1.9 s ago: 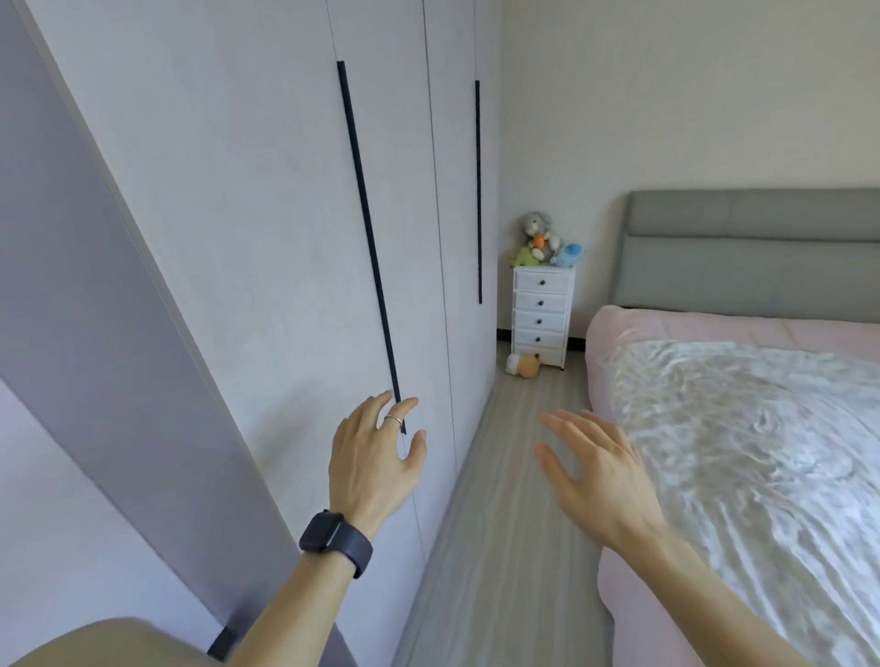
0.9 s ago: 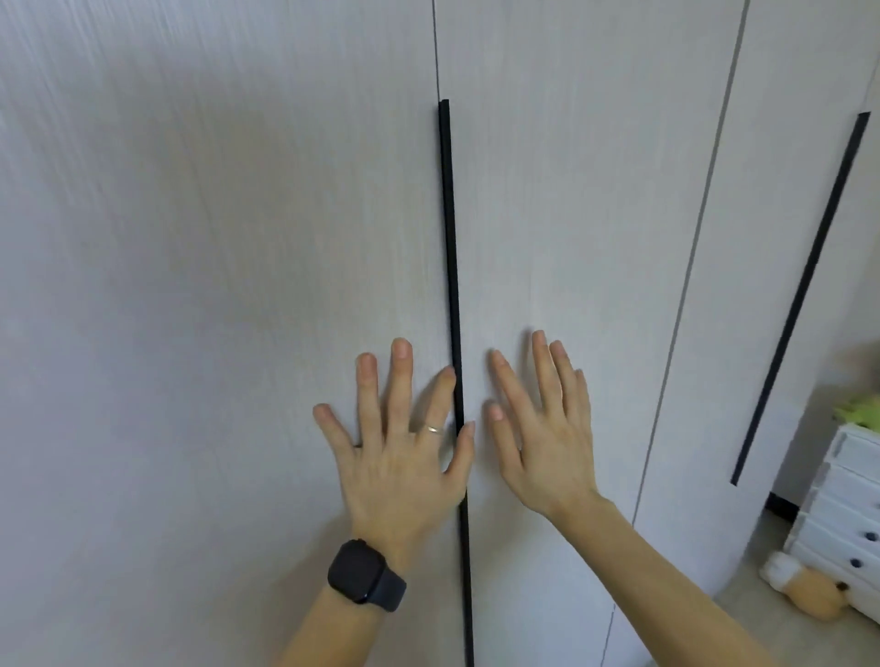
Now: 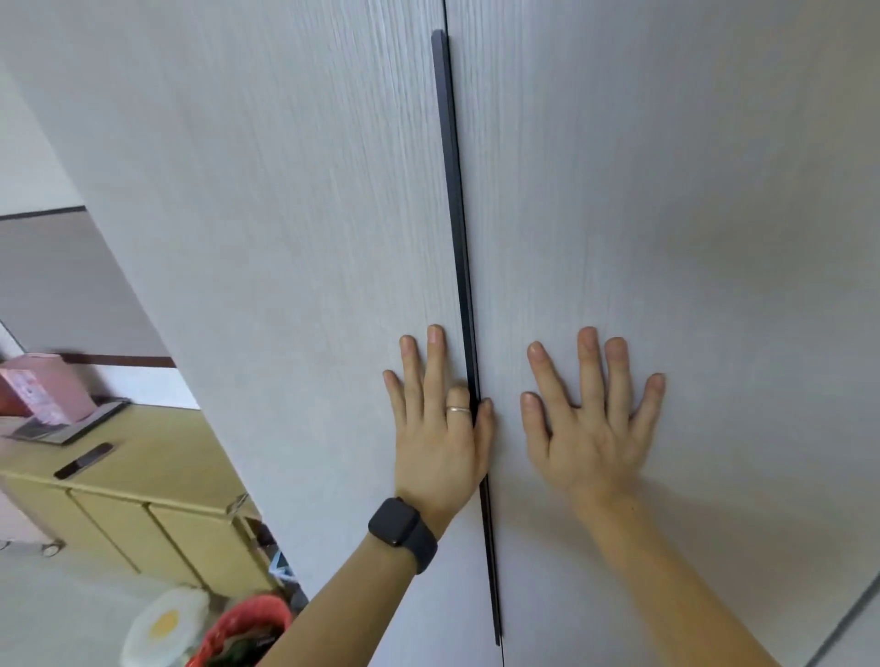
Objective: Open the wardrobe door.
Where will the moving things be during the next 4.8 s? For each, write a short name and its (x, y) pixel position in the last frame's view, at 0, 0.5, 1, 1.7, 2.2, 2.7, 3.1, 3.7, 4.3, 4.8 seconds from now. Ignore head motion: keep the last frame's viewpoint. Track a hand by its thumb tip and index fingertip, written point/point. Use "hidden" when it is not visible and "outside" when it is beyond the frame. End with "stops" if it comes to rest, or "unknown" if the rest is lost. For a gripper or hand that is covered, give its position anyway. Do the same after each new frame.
wardrobe door with long black handle: (296, 289) (265, 292) (275, 344) (250, 429) (156, 499) (101, 516) (126, 448) stops
plain wardrobe door without handle: (674, 289) (674, 289) (674, 289) (674, 289) (674, 289) (674, 289) (674, 289) (674, 289) (778, 115) (747, 204)
left hand: (480, 398)/(464, 398) (477, 450)/(460, 451) (438, 510)/(423, 510) outside/(203, 653) outside outside outside (405, 600)/(421, 532) (482, 355)/(486, 353) (482, 359)/(489, 365)
right hand: (531, 388)/(544, 342) (534, 409)/(545, 356) (506, 544)/(510, 482) outside outside outside outside outside/(524, 599) (544, 323)/(580, 243) (550, 317)/(582, 248)

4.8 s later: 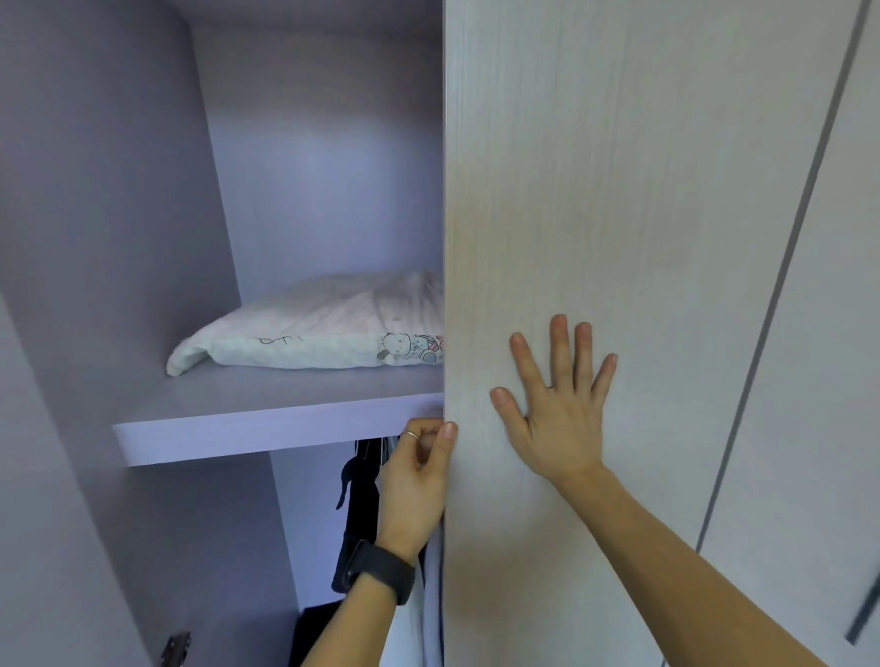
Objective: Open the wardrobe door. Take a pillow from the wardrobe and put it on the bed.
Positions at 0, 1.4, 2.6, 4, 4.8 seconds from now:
plain wardrobe door without handle: (612, 303) (812, 562) outside (801, 463) (801, 463)
pale pink strawberry pillow: (351, 326) (351, 326) (351, 326) (441, 322) (470, 351)
left hand: (452, 426)/(454, 431) outside outside (426, 352)/(434, 293) (390, 370)/(405, 358)
right hand: (503, 384)/(524, 330) outside outside (551, 363)/(548, 298) (558, 472)/(548, 399)

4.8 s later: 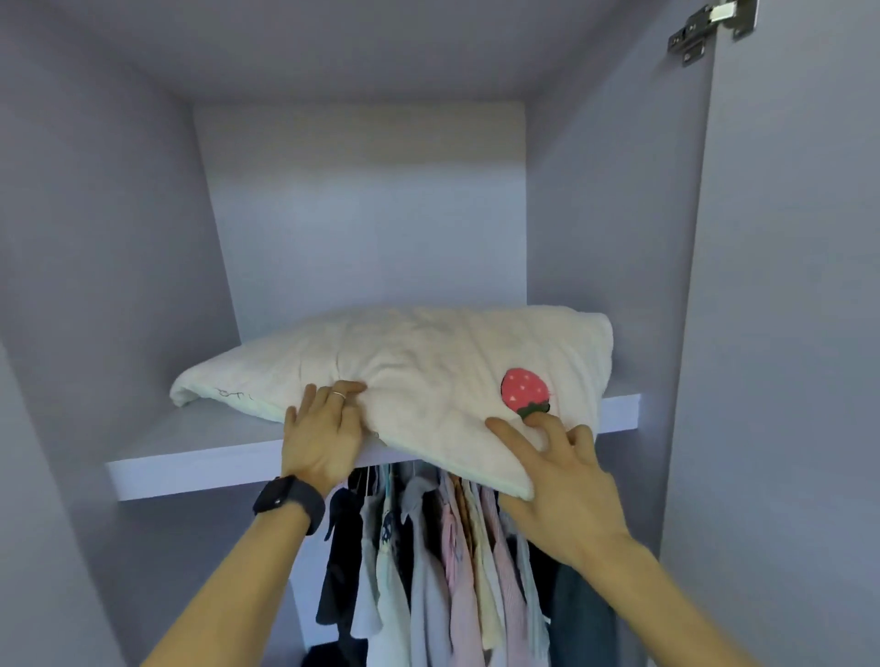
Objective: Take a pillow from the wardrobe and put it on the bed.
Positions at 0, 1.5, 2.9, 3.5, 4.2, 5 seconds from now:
pale pink strawberry pillow: (433, 382) (365, 426) hidden hidden hidden hidden
left hand: (347, 404)/(365, 392) (335, 407)/(268, 386) outside unknown
right hand: (500, 496)/(492, 425) (435, 383)/(483, 342) unknown

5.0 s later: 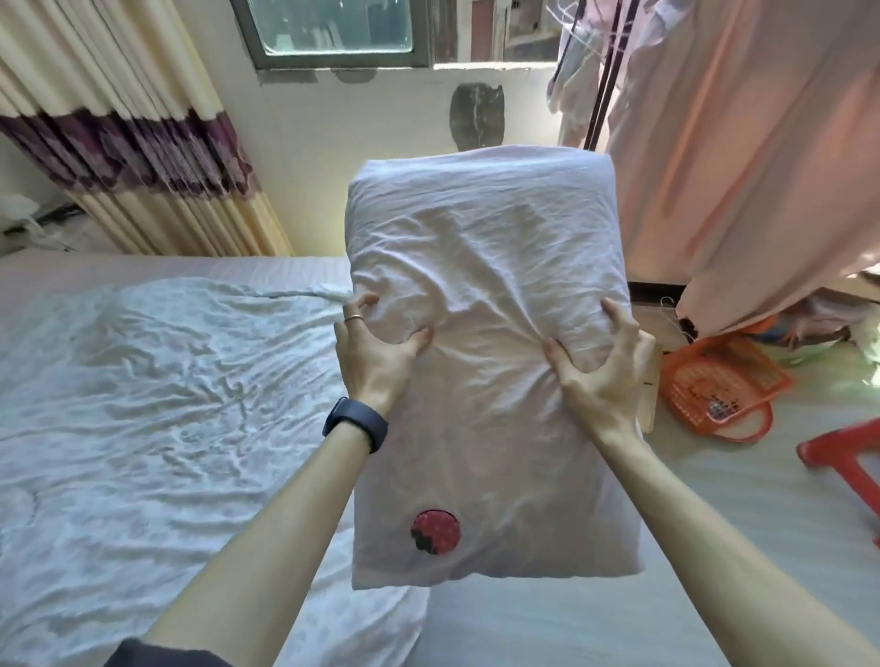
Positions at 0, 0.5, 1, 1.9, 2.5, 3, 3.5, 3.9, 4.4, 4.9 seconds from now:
pale pink strawberry pillow: (491, 371) (443, 188) (394, 87) (317, 92) (305, 133) (269, 146) (153, 150) (76, 158) outside outside
left hand: (430, 325)/(381, 296) (397, 176)/(362, 160) (356, 97)/(331, 87) (280, 102)/(258, 97) (282, 151)/(266, 159) (247, 169)/(232, 177) (122, 166)/(105, 178) (47, 176)/(31, 188) outside outside
right hand: (547, 344)/(602, 302) (481, 183)/(516, 149) (421, 103)/(446, 65) (323, 90)/(320, 58) (296, 129)/(284, 123) (255, 142)/(242, 139) (139, 149)/(127, 143) (60, 161)/(45, 158) outside outside

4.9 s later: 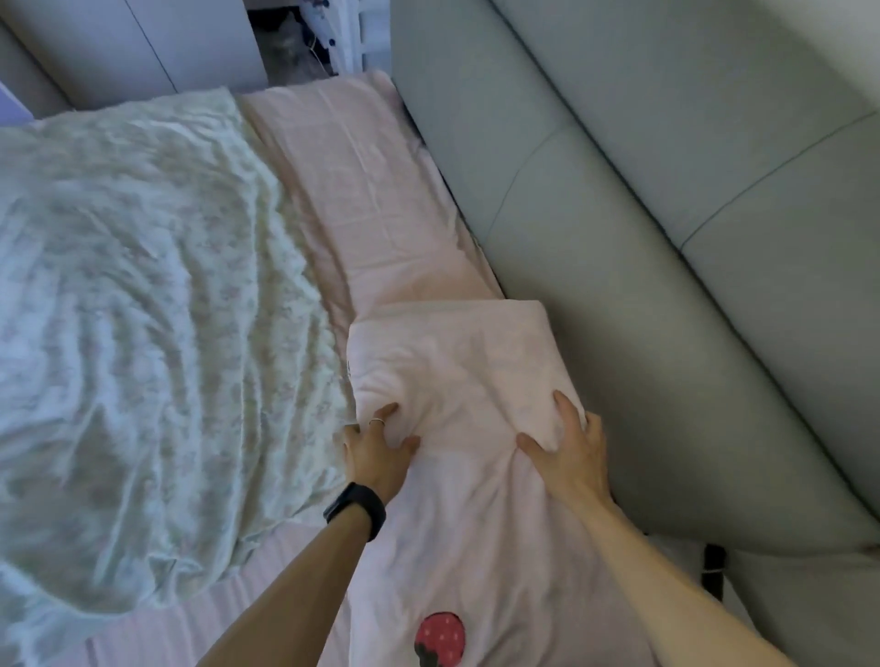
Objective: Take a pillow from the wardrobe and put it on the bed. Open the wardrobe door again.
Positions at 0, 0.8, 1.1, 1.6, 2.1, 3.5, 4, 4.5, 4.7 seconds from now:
pale pink strawberry pillow: (478, 481) (477, 413) (472, 413) (477, 400) stops
left hand: (416, 431)/(393, 403) (461, 430)/(430, 400) (463, 431)/(433, 398) (351, 551)/(337, 533) outside unknown
right hand: (520, 435)/(559, 395) (495, 414)/(506, 382) (490, 411)/(502, 382) (397, 514)/(394, 517) outside unknown

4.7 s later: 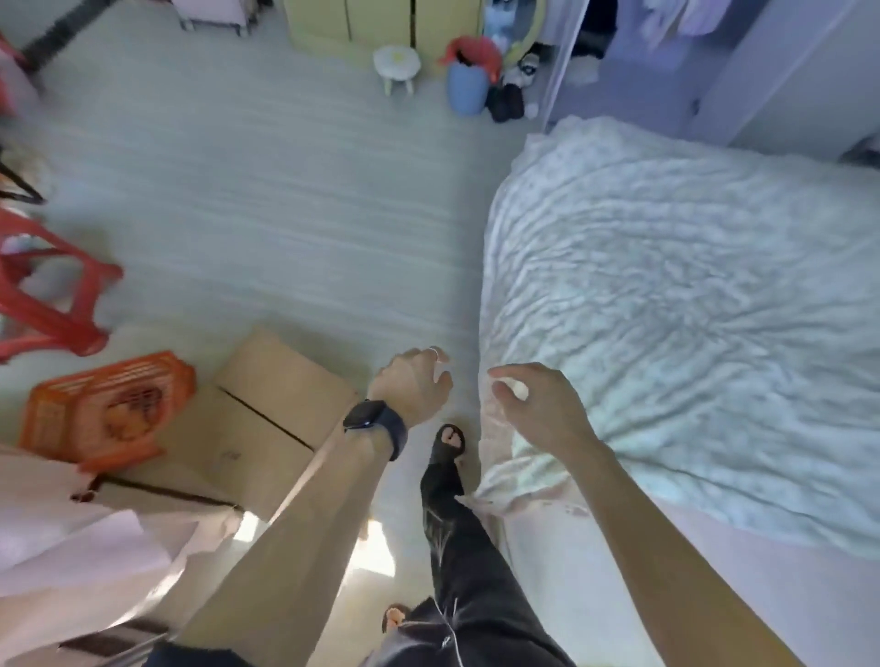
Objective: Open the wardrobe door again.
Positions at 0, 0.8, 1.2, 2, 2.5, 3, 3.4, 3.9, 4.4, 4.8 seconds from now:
left hand: (445, 369)/(444, 357) (460, 72)/(460, 77) outside outside outside outside outside outside outside outside
right hand: (498, 383)/(486, 374) (497, 70)/(491, 71) outside outside outside outside outside outside outside outside

